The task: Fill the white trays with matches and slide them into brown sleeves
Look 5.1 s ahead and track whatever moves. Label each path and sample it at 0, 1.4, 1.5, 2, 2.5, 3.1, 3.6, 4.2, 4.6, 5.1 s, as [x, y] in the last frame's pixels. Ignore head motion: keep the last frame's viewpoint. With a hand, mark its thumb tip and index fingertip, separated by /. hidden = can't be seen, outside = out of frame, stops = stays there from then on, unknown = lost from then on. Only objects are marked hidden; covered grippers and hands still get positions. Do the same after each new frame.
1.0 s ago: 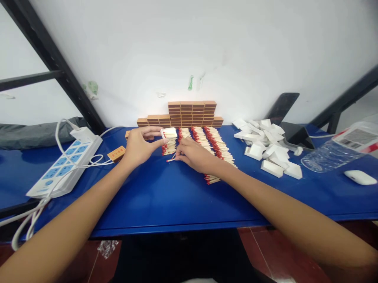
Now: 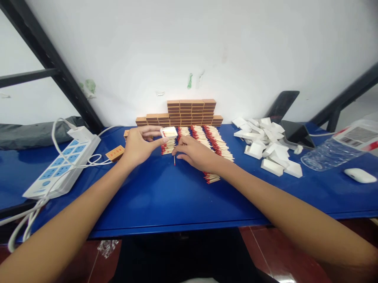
white matchbox tray: [169, 132] [169, 132] [169, 132] [168, 131] [168, 132] [174, 141] [173, 138] [169, 133] [170, 134] [170, 139]
red-tipped match: [175, 160] [169, 163] [168, 163] [169, 162] [169, 162] [176, 139] hidden hidden hidden hidden
left hand: [172, 140]/[163, 130] [171, 139]/[163, 129] [171, 140]/[163, 129] [170, 140]/[162, 129] [171, 140]/[163, 129] [176, 149]/[170, 138] [176, 146]/[169, 135] [172, 141]/[164, 131] [173, 142]/[165, 131] [174, 146]/[168, 136]
right hand: [179, 155]/[173, 156] [174, 155]/[174, 158] [172, 158]/[171, 160] [181, 156]/[183, 159] [174, 158]/[174, 158] [184, 138]/[186, 141] [183, 140]/[184, 144] [173, 157]/[175, 160] [170, 158]/[170, 161] [180, 146]/[179, 150]

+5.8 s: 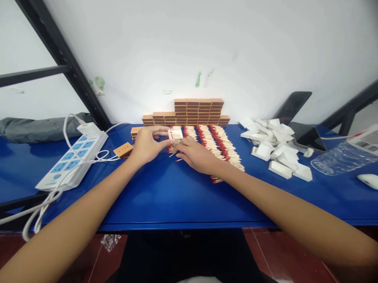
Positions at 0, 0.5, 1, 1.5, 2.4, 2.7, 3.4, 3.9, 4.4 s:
white matchbox tray: [176, 134] [175, 133] [176, 134] [176, 135] [185, 142] [177, 131] [176, 131] [176, 131] [177, 135]
red-tipped match: [179, 160] [183, 161] [183, 161] [179, 161] [186, 141] hidden hidden hidden hidden
red-tipped match: [173, 155] [177, 154] [182, 153] [179, 160] [186, 140] hidden hidden hidden hidden
left hand: [177, 141]/[172, 130] [175, 140]/[171, 129] [179, 141]/[171, 131] [180, 142]/[172, 132] [185, 150]/[181, 138] [178, 138]/[171, 128] [179, 138]/[170, 128] [179, 139]/[170, 129] [180, 143]/[172, 132]
right hand: [179, 153]/[175, 156] [184, 149]/[184, 152] [183, 151]/[183, 150] [184, 160]/[184, 160] [189, 143]/[191, 144] [184, 146]/[184, 147] [181, 152]/[181, 156] [183, 157]/[183, 156] [184, 150]/[184, 153]

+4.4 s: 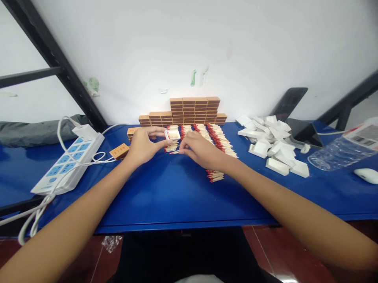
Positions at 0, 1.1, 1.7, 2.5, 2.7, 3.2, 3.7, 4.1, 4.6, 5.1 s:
white matchbox tray: [173, 134] [172, 131] [173, 131] [179, 139] [171, 128] [171, 129] [171, 129] [177, 140] [171, 131] [171, 132]
red-tipped match: hidden [171, 155] [171, 158] [180, 139] hidden hidden hidden hidden hidden hidden
red-tipped match: hidden [168, 154] [168, 154] [168, 154] [168, 154] [168, 154] [170, 156] [178, 138] hidden hidden
left hand: [176, 142]/[168, 132] [176, 139]/[167, 129] [175, 139]/[167, 129] [181, 147]/[176, 137] [174, 136]/[166, 127] [174, 137]/[165, 127] [174, 138]/[166, 127] [178, 148]/[174, 136] [174, 139]/[167, 129] [174, 139]/[168, 129]
right hand: [181, 149]/[181, 153] [179, 152]/[180, 155] [176, 155]/[178, 158] [186, 138]/[187, 141] [180, 141]/[180, 144] [175, 152]/[172, 154] [175, 153]/[175, 156] [184, 136]/[184, 140] [180, 141]/[179, 145] [177, 151]/[176, 153]

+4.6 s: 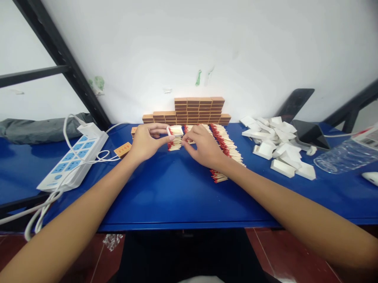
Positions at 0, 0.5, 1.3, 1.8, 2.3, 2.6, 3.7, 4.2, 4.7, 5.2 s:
white matchbox tray: [175, 130] [175, 132] [183, 141] [175, 130] [175, 131] [175, 131] [182, 141] [177, 132] [181, 141] [181, 135]
small bunch of red-tipped matches: hidden [174, 150] [184, 139] hidden hidden hidden hidden hidden hidden hidden
red-tipped match: hidden [174, 152] [174, 152] [174, 152] [174, 152] [175, 155] [184, 139] hidden hidden hidden
red-tipped match: hidden hidden hidden hidden hidden hidden [181, 151] [180, 151] [184, 141] hidden
left hand: [178, 138]/[171, 128] [178, 138]/[171, 129] [184, 149]/[180, 137] [178, 137]/[169, 127] [179, 140]/[170, 128] [177, 138]/[170, 128] [184, 149]/[178, 137] [180, 140]/[172, 131] [182, 148]/[178, 137] [183, 143]/[176, 132]
right hand: [184, 140]/[183, 144] [180, 151]/[179, 153] [188, 138]/[190, 141] [181, 150]/[181, 150] [179, 152]/[176, 151] [179, 151]/[179, 154] [189, 139]/[187, 142] [185, 150]/[184, 151] [191, 140]/[193, 143] [191, 134]/[192, 138]

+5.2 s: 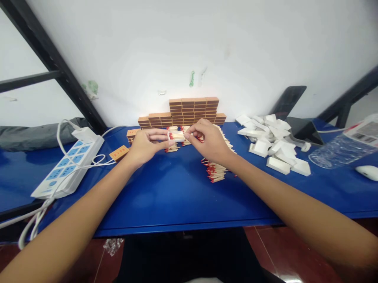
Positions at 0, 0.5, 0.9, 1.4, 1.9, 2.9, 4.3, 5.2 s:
small bunch of red-tipped matches: hidden [173, 155] [177, 144] [180, 141] hidden hidden hidden hidden
right hand: [186, 135]/[187, 139] [177, 152]/[176, 155] [182, 143]/[183, 145] [184, 138]/[185, 142] [178, 152]/[175, 152] [183, 142]/[183, 145] [178, 151]/[178, 151] [181, 151]/[183, 153]

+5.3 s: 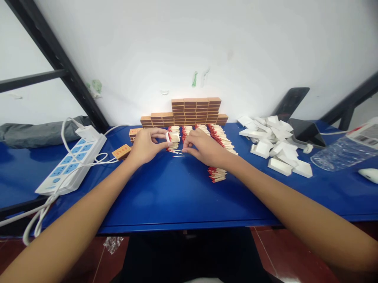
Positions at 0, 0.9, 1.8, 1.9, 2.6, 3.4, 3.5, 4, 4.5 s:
white matchbox tray: [173, 137] [173, 136] [180, 142] [179, 140] [174, 132] [182, 142] [182, 141] [180, 137] [187, 133]
small bunch of red-tipped matches: [178, 156] [172, 156] [181, 141] hidden hidden hidden hidden hidden hidden
red-tipped match: hidden hidden [178, 150] [178, 150] [176, 152] [184, 140] hidden hidden hidden
left hand: [176, 144]/[171, 135] [177, 144]/[169, 134] [181, 149]/[176, 138] [181, 147]/[175, 137] [178, 141]/[169, 131] [183, 150]/[178, 138] [183, 149]/[178, 138] [180, 144]/[174, 134] [162, 128]/[159, 120]
right hand: [183, 150]/[185, 152] [176, 154]/[175, 153] [185, 137]/[186, 141] [187, 135]/[187, 139] [180, 150]/[179, 150] [188, 138]/[189, 141] [188, 137]/[189, 141] [191, 139]/[187, 133] [189, 139]/[194, 134]

